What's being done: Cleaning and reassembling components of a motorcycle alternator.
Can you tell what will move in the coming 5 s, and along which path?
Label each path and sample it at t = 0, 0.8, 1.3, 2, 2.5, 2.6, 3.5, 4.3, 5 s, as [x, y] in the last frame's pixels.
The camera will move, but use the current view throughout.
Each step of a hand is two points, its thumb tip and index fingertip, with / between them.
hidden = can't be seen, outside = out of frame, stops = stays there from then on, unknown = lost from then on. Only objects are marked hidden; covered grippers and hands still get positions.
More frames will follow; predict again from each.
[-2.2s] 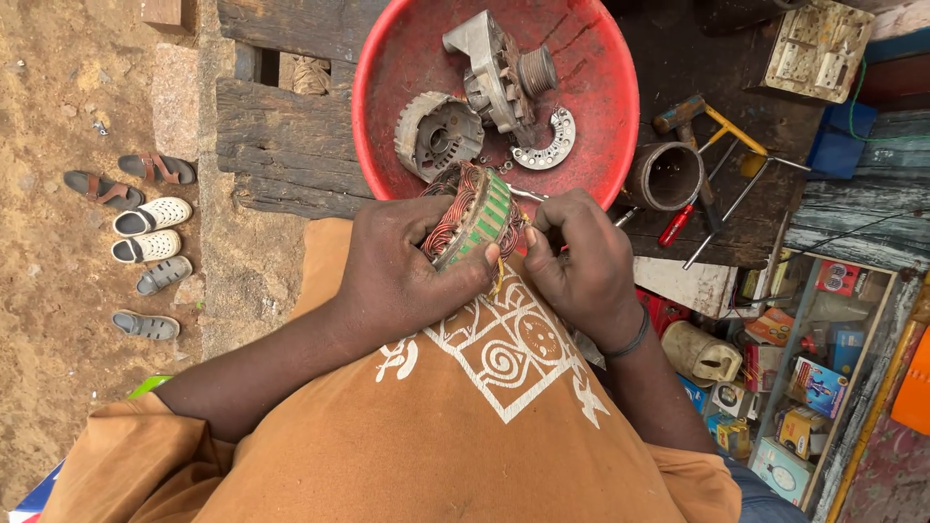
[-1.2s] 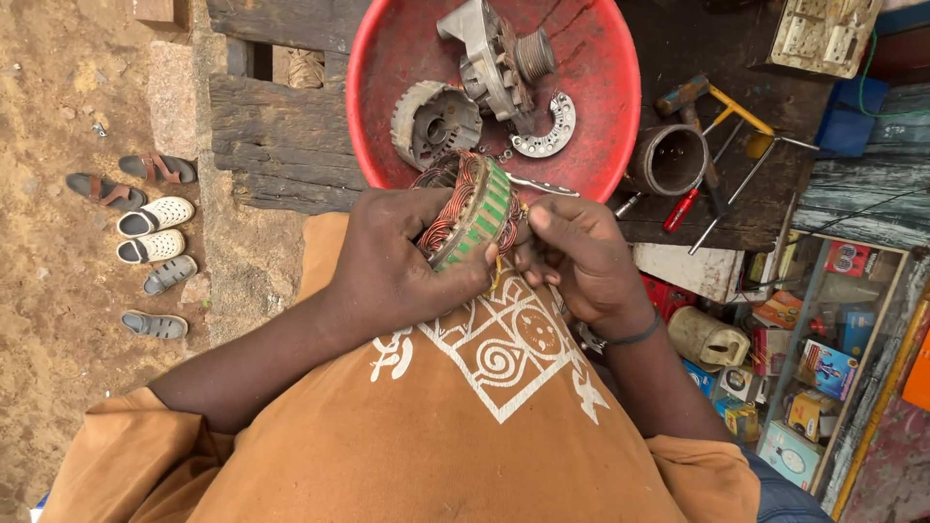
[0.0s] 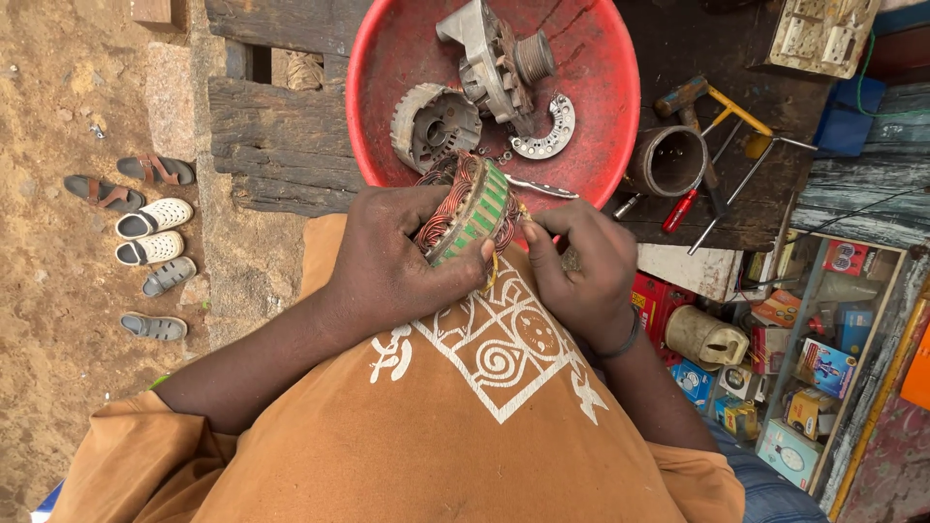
green stator with copper windings: [468, 212] [465, 214] [465, 212] [465, 211] [465, 209] [464, 210] [462, 203] [489, 255] [391, 179]
left hand: [485, 249]/[477, 230] [484, 246]/[484, 221] [482, 246]/[482, 224] [482, 244]/[476, 228] [480, 241]/[471, 227] [481, 242]/[473, 222] [474, 225]/[466, 217] [540, 276]/[541, 227] [415, 173]/[418, 138]
right hand: [528, 220]/[537, 228] [527, 230]/[534, 223] [536, 216]/[521, 233] [527, 223]/[530, 230] [522, 216]/[530, 218] [525, 217]/[529, 222] [525, 209]/[529, 215] [527, 304]/[546, 292] [571, 219]/[566, 217]

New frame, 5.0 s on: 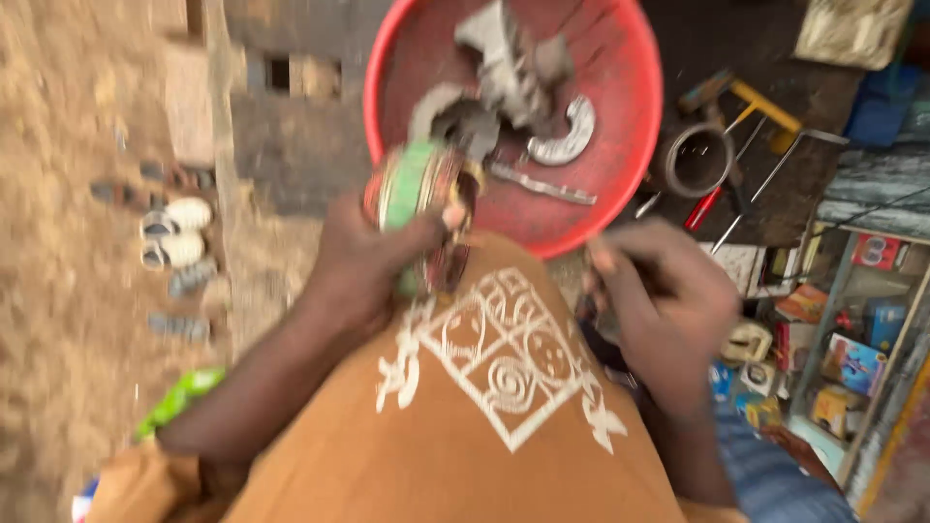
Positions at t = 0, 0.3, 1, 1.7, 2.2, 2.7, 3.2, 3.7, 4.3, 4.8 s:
green stator with copper windings: [420, 211] [444, 202] [495, 230] [484, 238] [488, 244] [489, 245] [494, 243] stops
left hand: [445, 206]/[447, 168] [477, 211]/[477, 193] [530, 246]/[522, 230] [518, 252]/[516, 237] [519, 256]/[520, 236] [523, 265]/[522, 238] [528, 267]/[529, 240] [534, 266]/[534, 237] [532, 264]/[530, 242] [532, 268]/[530, 233]
right hand: [605, 250]/[600, 247] [562, 246]/[565, 242] [604, 276]/[596, 270] [527, 269]/[550, 249] [510, 285]/[548, 255] [533, 272]/[558, 260] [541, 267]/[570, 263] [563, 259]/[572, 256] [561, 263]/[567, 262] [582, 254]/[591, 233]

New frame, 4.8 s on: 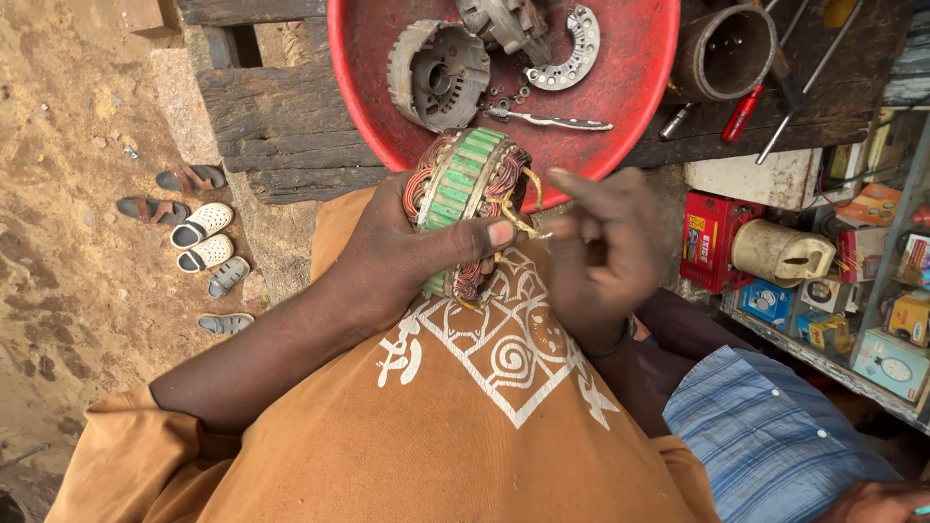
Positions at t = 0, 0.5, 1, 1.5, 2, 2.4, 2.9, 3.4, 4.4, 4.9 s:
right hand: [557, 205]/[564, 179] [521, 201]/[550, 189] [509, 202]/[554, 187] [513, 203]/[549, 196] [513, 201]/[540, 197] [513, 204]/[541, 196] [521, 205]/[548, 200] [531, 203]/[544, 202] [544, 232]/[539, 209] [550, 240]/[578, 226]

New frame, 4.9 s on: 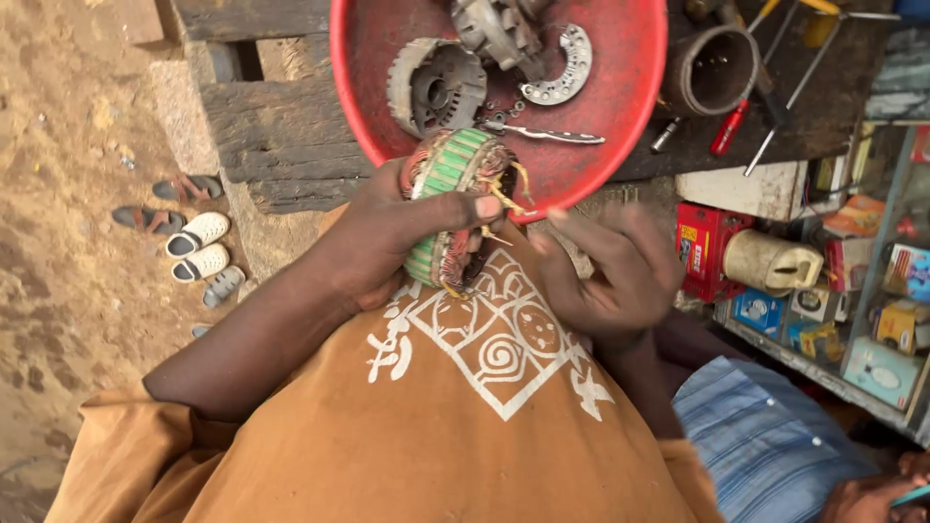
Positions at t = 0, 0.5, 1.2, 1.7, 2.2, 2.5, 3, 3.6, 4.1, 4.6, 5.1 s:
left hand: [485, 204]/[493, 178] [487, 226]/[494, 193] [503, 238]/[500, 205] [506, 236]/[505, 203] [501, 231]/[504, 206] [500, 234]/[499, 205] [506, 238]/[504, 206] [500, 229]/[500, 210] [506, 220]/[504, 205] [504, 239]/[504, 215] [502, 244]/[497, 221]
right hand: [533, 230]/[559, 213] [572, 251]/[574, 233] [528, 257]/[553, 255] [511, 260]/[538, 243] [510, 254]/[537, 247] [505, 251]/[532, 242] [497, 251]/[525, 249] [510, 247]/[532, 240] [502, 244]/[523, 245] [507, 244]/[516, 242] [517, 252]/[515, 242]

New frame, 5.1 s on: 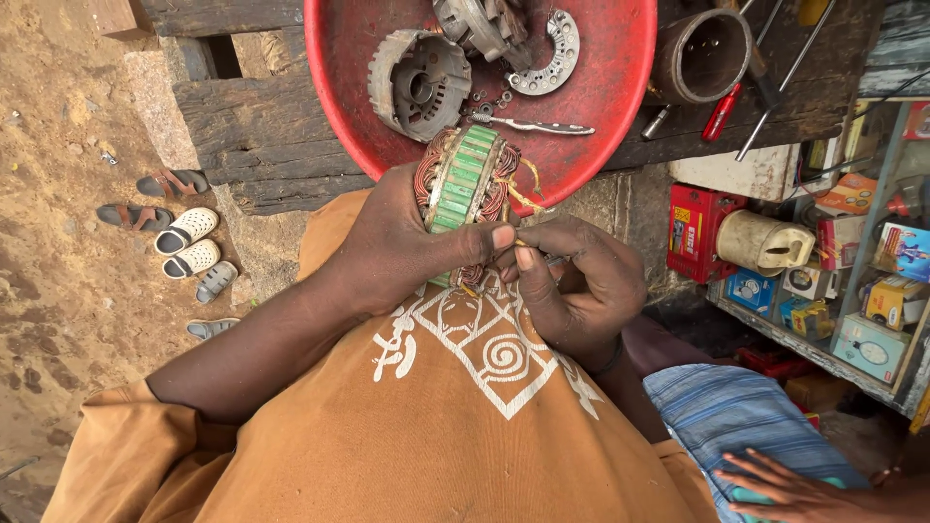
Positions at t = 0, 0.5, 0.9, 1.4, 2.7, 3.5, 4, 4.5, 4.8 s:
left hand: [507, 236]/[502, 213] [507, 237]/[504, 224] [500, 228]/[501, 213] [508, 226]/[505, 207] [498, 219]/[494, 198] stops
right hand: [522, 245]/[520, 234] [527, 246]/[519, 237] [526, 243]/[525, 233] [530, 245]/[529, 236] [539, 243]/[551, 232] [530, 244]/[542, 232] [527, 241]/[541, 228] [520, 239]/[539, 226] [523, 238]/[547, 227]

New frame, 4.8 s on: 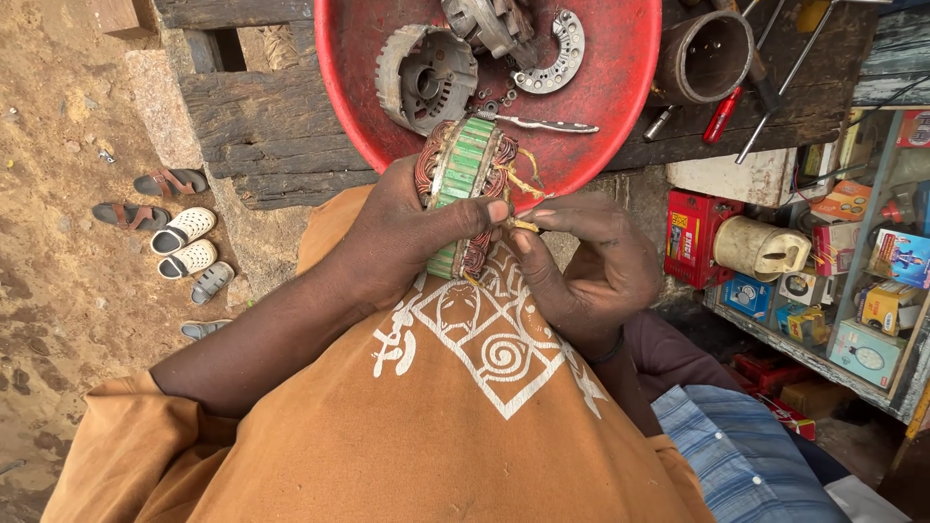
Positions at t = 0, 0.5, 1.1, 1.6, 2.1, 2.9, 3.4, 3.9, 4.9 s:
green stator with copper windings: [464, 196] [463, 196] [460, 195] [465, 198] [460, 198] [462, 199] [471, 195] [458, 179] [443, 169]
left hand: [498, 209]/[495, 192] [503, 210]/[498, 195] [491, 206]/[491, 188] [499, 209]/[496, 190] [493, 203]/[495, 181] [494, 206]/[493, 181] [504, 201]/[504, 184] [506, 193]/[502, 165] [492, 188]/[477, 153]
right hand: [520, 229]/[544, 217] [512, 227]/[529, 220] [519, 231]/[551, 214] [509, 230]/[527, 223] [512, 230]/[524, 212] [513, 224]/[533, 215] [523, 221]/[537, 213] [539, 189]/[519, 205] [520, 208]/[539, 195]

